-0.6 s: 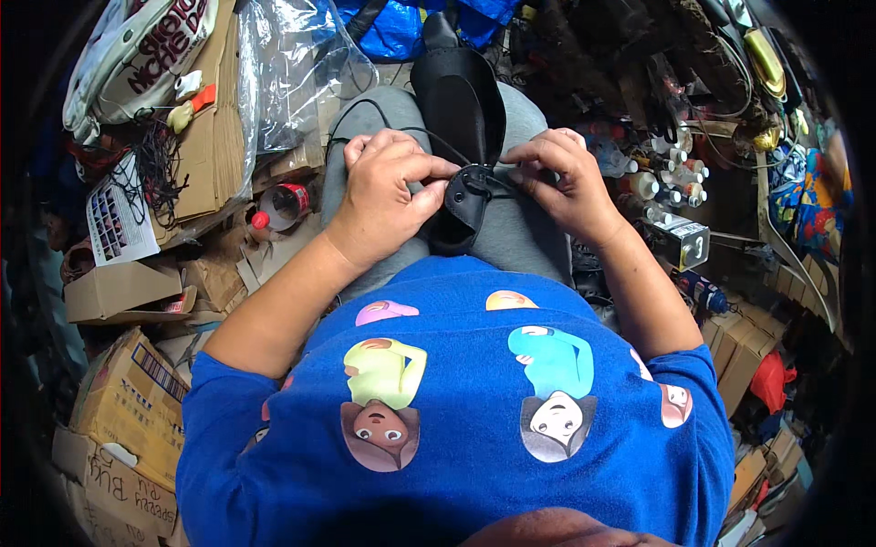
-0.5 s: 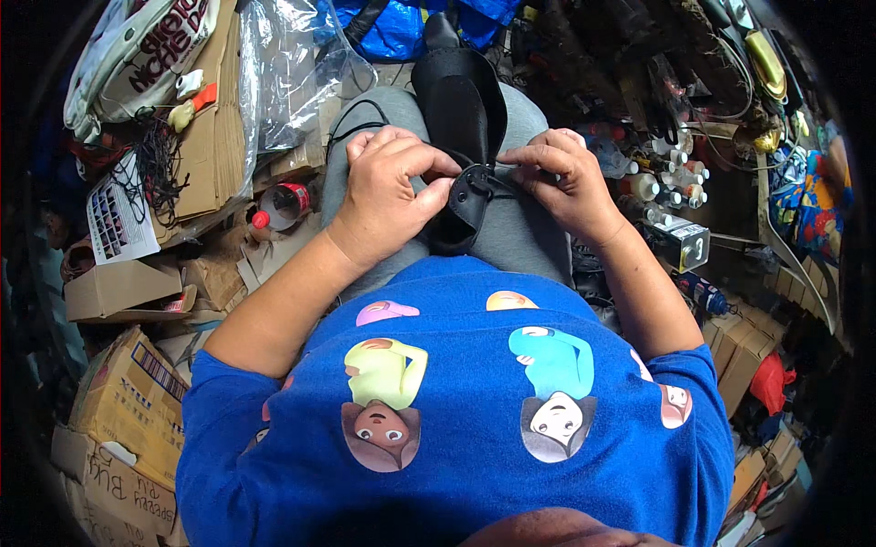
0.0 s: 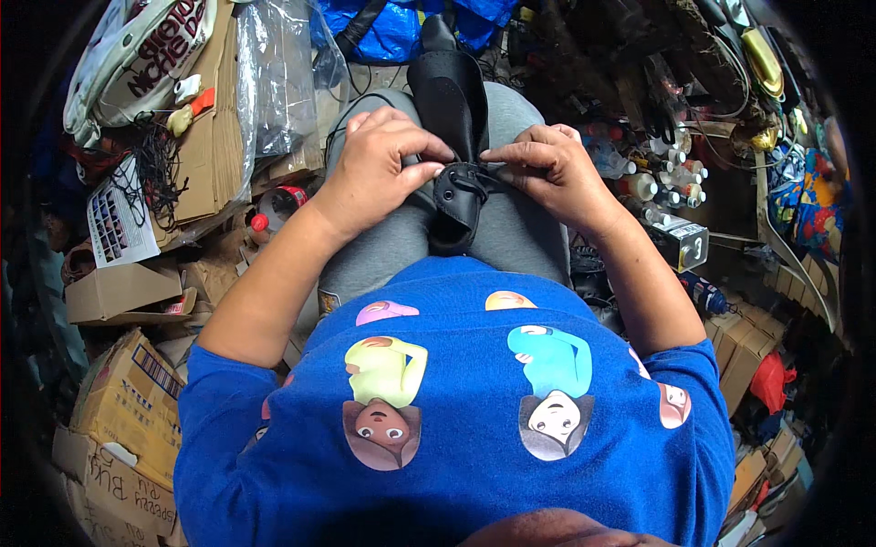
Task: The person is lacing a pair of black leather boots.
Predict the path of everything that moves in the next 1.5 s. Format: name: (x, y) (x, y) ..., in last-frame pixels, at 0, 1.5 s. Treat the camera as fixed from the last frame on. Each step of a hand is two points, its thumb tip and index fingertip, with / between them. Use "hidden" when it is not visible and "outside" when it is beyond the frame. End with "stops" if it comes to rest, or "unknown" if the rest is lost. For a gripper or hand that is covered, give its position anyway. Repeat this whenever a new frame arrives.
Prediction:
black boot lace: (482, 172) (507, 172)
right hand: (506, 178)/(488, 164) (538, 174)/(542, 165)

